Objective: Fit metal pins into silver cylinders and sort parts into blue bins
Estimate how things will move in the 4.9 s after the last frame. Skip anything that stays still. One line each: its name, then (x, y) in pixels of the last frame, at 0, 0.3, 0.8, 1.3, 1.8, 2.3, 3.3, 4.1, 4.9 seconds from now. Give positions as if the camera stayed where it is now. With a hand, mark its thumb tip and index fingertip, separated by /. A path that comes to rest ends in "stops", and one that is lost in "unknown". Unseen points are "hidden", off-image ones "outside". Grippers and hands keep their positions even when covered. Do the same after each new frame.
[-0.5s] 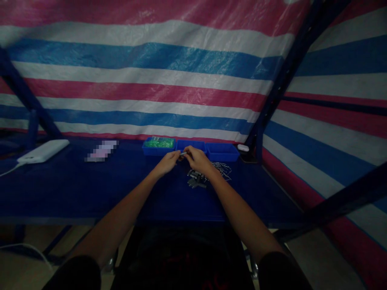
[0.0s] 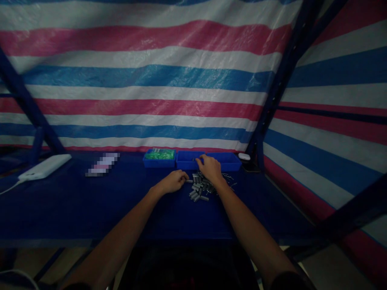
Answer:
small silver cylinder: (189, 181) (188, 177) (184, 165) (200, 158) hidden hidden hidden hidden hidden
small silver cylinder: hidden hidden hidden hidden (182, 168) (192, 158) hidden hidden hidden
left hand: (186, 182)/(189, 181) (187, 180)/(187, 179) (182, 164)/(185, 172) (191, 180)/(193, 179) (180, 164)/(182, 167) (188, 170)/(189, 172) (184, 162)/(186, 172) (188, 168)/(188, 175) (191, 185)/(196, 185)
right hand: (197, 159)/(200, 159) (187, 169)/(186, 166) (188, 166)/(187, 166) (201, 159)/(202, 158) (186, 171)/(187, 168) (194, 160)/(195, 161) (187, 170)/(186, 168) (195, 159)/(194, 159) (200, 156)/(202, 155)

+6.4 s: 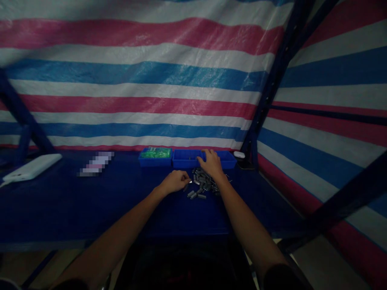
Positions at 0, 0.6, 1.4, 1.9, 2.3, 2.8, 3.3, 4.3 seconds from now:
small silver cylinder: (190, 182) (184, 172) (183, 163) hidden hidden hidden hidden hidden
small silver cylinder: hidden hidden hidden hidden (183, 179) (182, 161) (184, 160) hidden
left hand: (189, 181)/(188, 182) (183, 174)/(185, 175) (182, 163)/(182, 165) (188, 187)/(188, 184) (184, 179)/(185, 180) (181, 163)/(181, 161) (187, 170)/(186, 176) (178, 163)/(180, 162)
right hand: (198, 157)/(201, 152) (184, 172)/(182, 168) (183, 166)/(183, 163) (197, 157)/(198, 158) (191, 159)/(193, 158) (183, 165)/(181, 167) (185, 160)/(186, 163) (186, 165)/(185, 162)

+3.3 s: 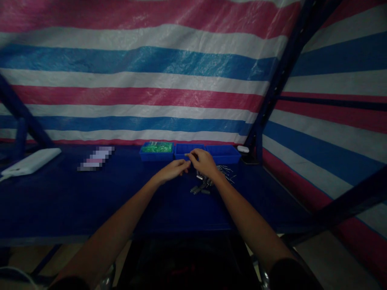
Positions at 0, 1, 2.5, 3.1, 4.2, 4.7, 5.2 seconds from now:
small silver cylinder: hidden hidden hidden (189, 164) (197, 150) hidden hidden
small silver cylinder: hidden hidden hidden hidden hidden (193, 181) (184, 163)
left hand: (190, 164)/(189, 170) (181, 158)/(183, 157) (194, 179)/(195, 173) (185, 171)/(188, 170) (195, 175)/(193, 172) (191, 183)/(192, 180) (182, 159)/(181, 167)
right hand: (188, 155)/(189, 157) (189, 159)/(188, 156) (192, 162)/(190, 167) (191, 165)/(187, 166) (196, 152)/(197, 151) (201, 154)/(201, 152) (188, 164)/(185, 159)

